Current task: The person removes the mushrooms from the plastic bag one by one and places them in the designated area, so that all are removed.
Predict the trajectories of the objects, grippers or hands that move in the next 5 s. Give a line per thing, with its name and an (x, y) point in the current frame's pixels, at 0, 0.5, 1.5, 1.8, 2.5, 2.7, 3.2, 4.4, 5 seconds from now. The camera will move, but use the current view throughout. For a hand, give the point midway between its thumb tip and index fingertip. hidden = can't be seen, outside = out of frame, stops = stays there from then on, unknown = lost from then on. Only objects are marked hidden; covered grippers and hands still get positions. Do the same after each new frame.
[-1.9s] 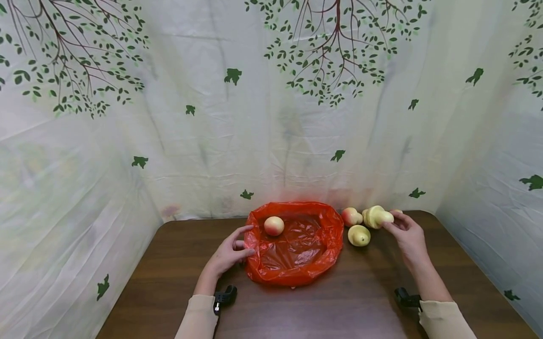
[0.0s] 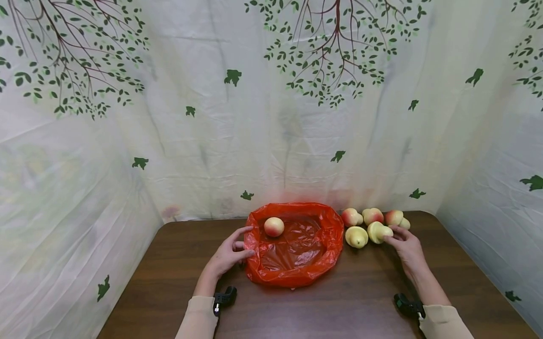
right hand: (375, 231) (375, 231) (378, 229) (380, 227) (370, 215) (365, 212) (354, 209) (316, 206) (301, 209)

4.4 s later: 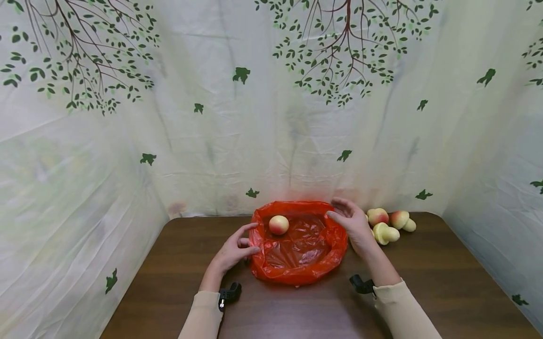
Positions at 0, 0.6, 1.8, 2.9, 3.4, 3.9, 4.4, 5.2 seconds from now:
right hand: (323, 206) (307, 207) (289, 215) (281, 219) (277, 219) (275, 221) (272, 222) (270, 224)

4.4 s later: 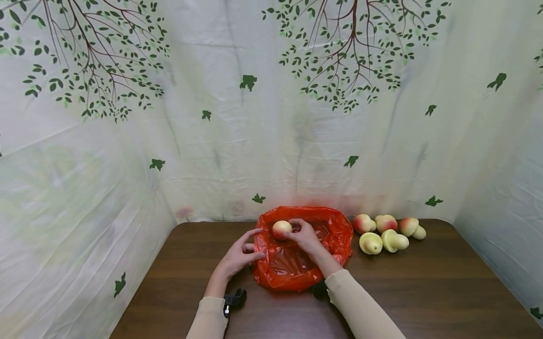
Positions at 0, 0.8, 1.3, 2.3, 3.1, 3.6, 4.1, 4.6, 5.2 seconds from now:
red and yellow toy mushroom: (283, 230) (280, 230) (277, 230) (280, 226) (292, 221) (302, 221) (310, 221) (319, 221) (338, 221)
right hand: (279, 227) (276, 229) (274, 229) (277, 227) (289, 223) (299, 223) (308, 224) (317, 224) (335, 223)

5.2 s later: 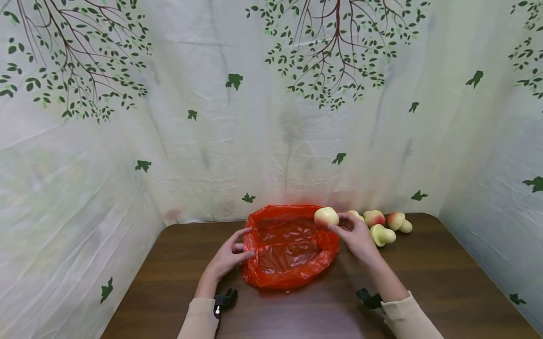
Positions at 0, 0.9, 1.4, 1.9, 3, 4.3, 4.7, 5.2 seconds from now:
red and yellow toy mushroom: (327, 218) (356, 217) (369, 214) (383, 215) (411, 221) (407, 236) stops
right hand: (324, 220) (353, 218) (367, 217) (380, 218) (407, 225) (406, 237) stops

